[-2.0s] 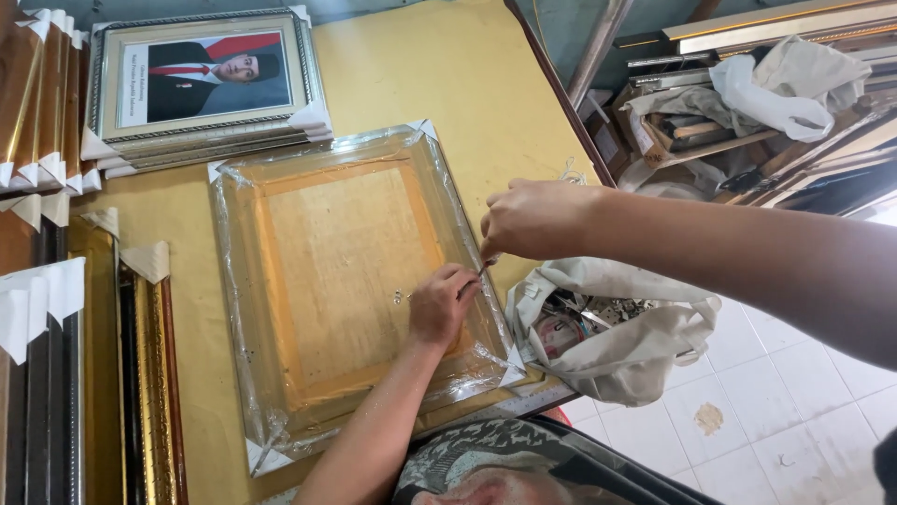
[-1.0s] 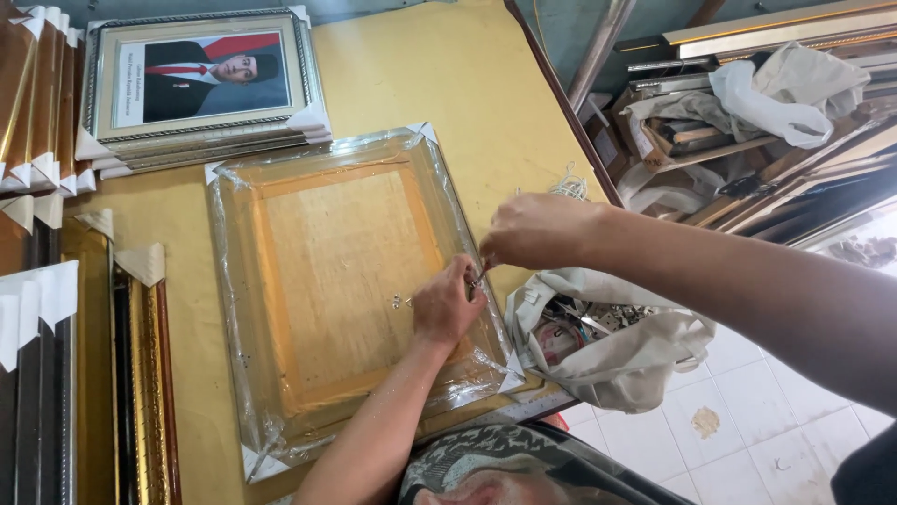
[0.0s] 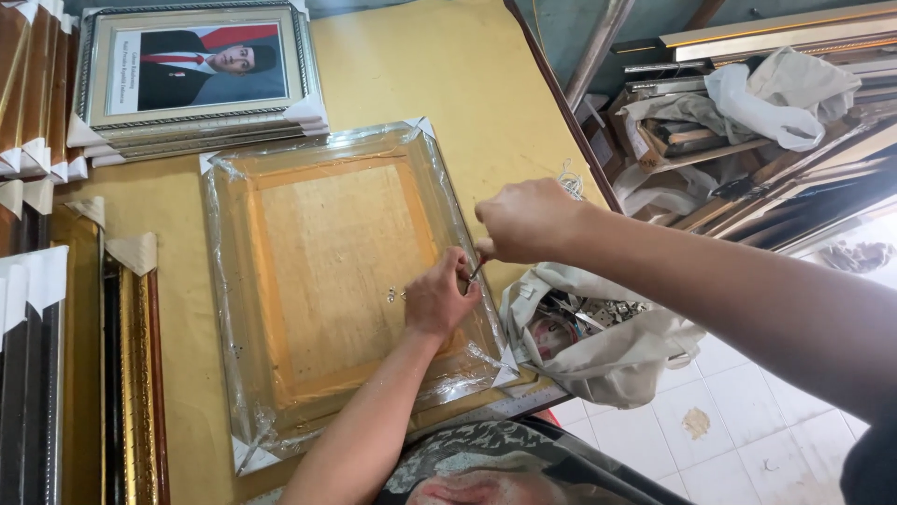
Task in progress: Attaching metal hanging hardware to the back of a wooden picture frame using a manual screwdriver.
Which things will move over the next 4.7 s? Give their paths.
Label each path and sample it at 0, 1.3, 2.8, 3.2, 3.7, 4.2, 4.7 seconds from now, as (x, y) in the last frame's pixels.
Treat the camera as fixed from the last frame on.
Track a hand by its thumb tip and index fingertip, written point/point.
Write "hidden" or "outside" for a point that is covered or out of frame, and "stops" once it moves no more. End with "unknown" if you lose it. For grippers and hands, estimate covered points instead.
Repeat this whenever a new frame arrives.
right hand: (478, 250)/(488, 227) (492, 235)/(512, 251) (511, 233)/(530, 255) (504, 251)/(498, 268) (496, 255)/(490, 227) (488, 244)/(500, 252) (502, 253)/(502, 261)

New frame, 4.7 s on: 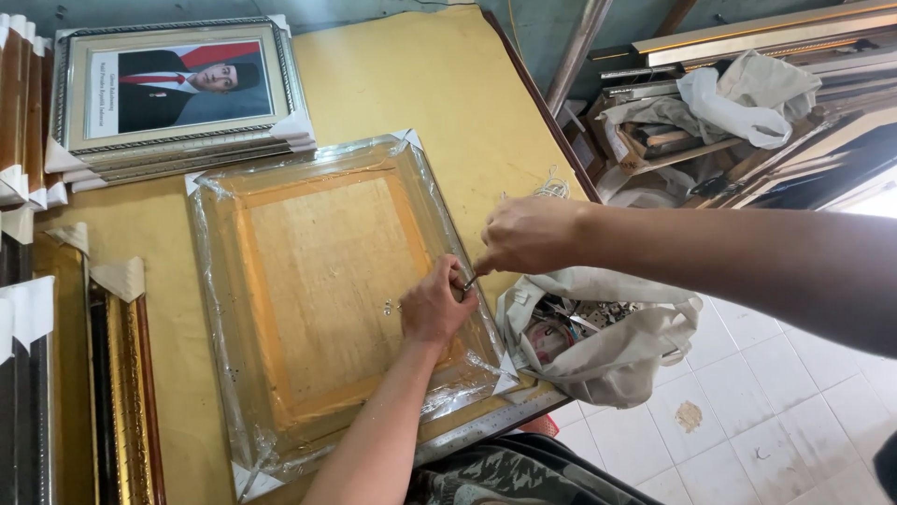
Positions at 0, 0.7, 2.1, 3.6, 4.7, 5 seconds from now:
right hand: (498, 260)/(497, 268) (500, 268)/(498, 270) (502, 270)/(494, 277) (481, 276)/(483, 274) (494, 252)/(473, 242) (487, 268)/(488, 270)

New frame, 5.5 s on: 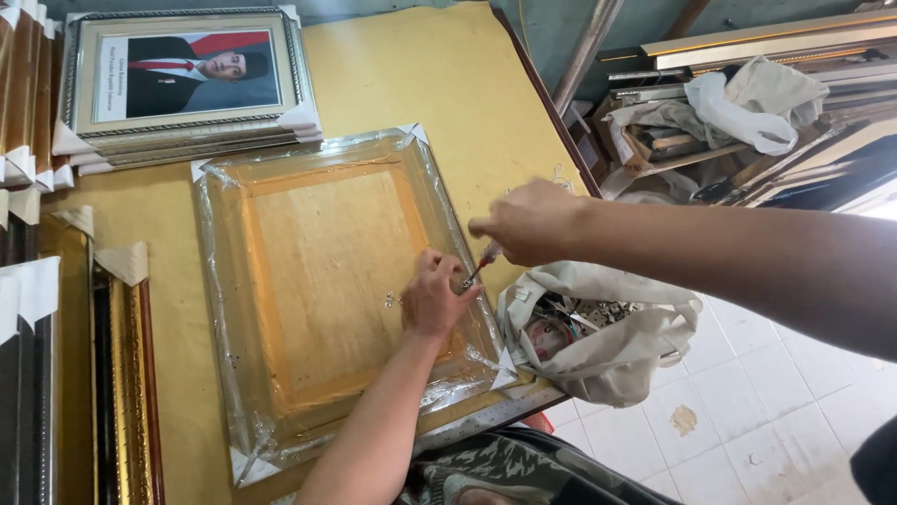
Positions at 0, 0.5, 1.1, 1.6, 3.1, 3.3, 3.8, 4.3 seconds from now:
screwdriver with red and dark handle: (488, 257) (476, 275) (471, 274) (469, 283) (568, 241) (563, 242) (562, 243) (537, 239)
left hand: (477, 290)/(456, 274) (478, 290)/(458, 288) (477, 290)/(459, 286) (479, 293)/(460, 270) (466, 272)/(500, 272) (465, 278)/(470, 278) (468, 284)/(464, 282) (479, 287)/(474, 283)
right hand: (507, 243)/(484, 238) (479, 277)/(479, 274) (476, 273)/(482, 273) (495, 260)/(495, 269) (549, 258)/(532, 260) (547, 259)/(529, 263) (550, 263)/(531, 266) (516, 264)/(508, 269)

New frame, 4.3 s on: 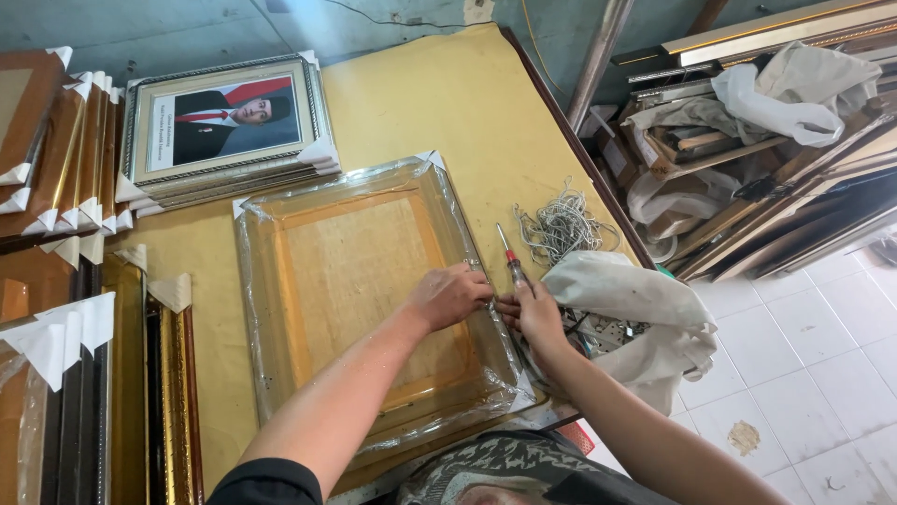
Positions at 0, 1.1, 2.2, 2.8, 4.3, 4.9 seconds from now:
screwdriver with red and dark handle: (513, 262) (488, 269) (447, 278) stops
small dark metal hanger clip: hidden (402, 322) (383, 313) (394, 321) stops
left hand: (484, 305)/(478, 302) (400, 328)/(395, 316) (379, 319)/(381, 316) (392, 328)/(392, 321) (398, 328)/(397, 327) (399, 328)/(396, 328)
right hand: (519, 281)/(513, 286) (498, 310)/(510, 271) (438, 276)/(447, 279) (409, 328)/(401, 309) (403, 330)/(400, 324) (406, 325)/(405, 320)

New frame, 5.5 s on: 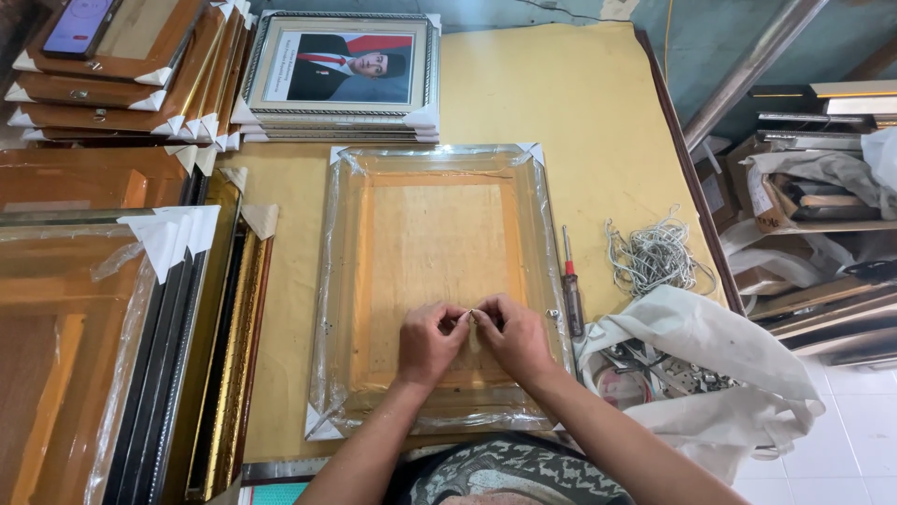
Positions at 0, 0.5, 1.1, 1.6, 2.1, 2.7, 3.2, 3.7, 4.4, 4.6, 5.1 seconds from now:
small dark metal hanger clip: (469, 310) (470, 306) (462, 303) (458, 288) (467, 299) (468, 299) (468, 302) (467, 305) (466, 299) (462, 294) (459, 292)
left hand: (469, 316)/(467, 318) (464, 315)/(461, 315) (456, 306)/(456, 306) (452, 297)/(452, 294) (461, 301)/(462, 297) (460, 302)/(461, 299) (459, 306)/(462, 302) (462, 313)/(465, 306) (461, 307)/(462, 302) (459, 302)/(460, 296) (456, 298)/(457, 292)
right hand: (475, 316)/(477, 314) (476, 306)/(480, 302) (483, 318)/(487, 313) (478, 305)/(487, 307) (485, 299)/(490, 282) (479, 305)/(477, 293) (477, 306)/(474, 296) (475, 309)/(472, 297) (469, 323)/(479, 323) (464, 324)/(472, 319) (461, 324)/(468, 322)

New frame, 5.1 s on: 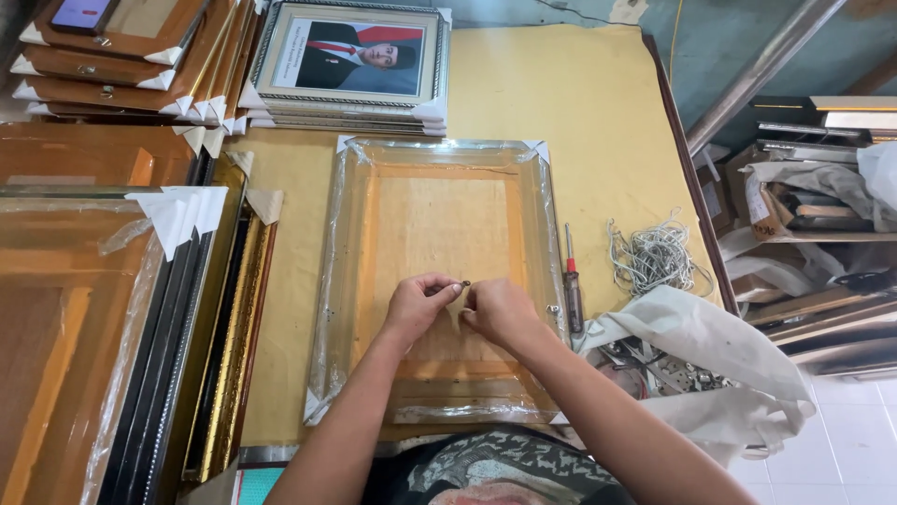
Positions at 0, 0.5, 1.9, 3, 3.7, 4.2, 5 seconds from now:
small dark metal hanger clip: (464, 283) (464, 284) (466, 286) (472, 292) (470, 298) stops
small metal hanger ring: (479, 314) (479, 314) (465, 325) (479, 293) (474, 299) stops
left hand: (460, 289)/(462, 284) (461, 289)/(461, 283) (463, 291)/(464, 284) (466, 298)/(467, 291) (470, 303)/(469, 295) (471, 310)/(470, 300) (478, 320)/(472, 301)
right hand: (464, 315)/(470, 314) (476, 311)/(480, 307) (464, 326)/(474, 327) (481, 295)/(479, 278) (474, 301)/(468, 288) (473, 310)/(472, 307) (478, 307)/(477, 310)

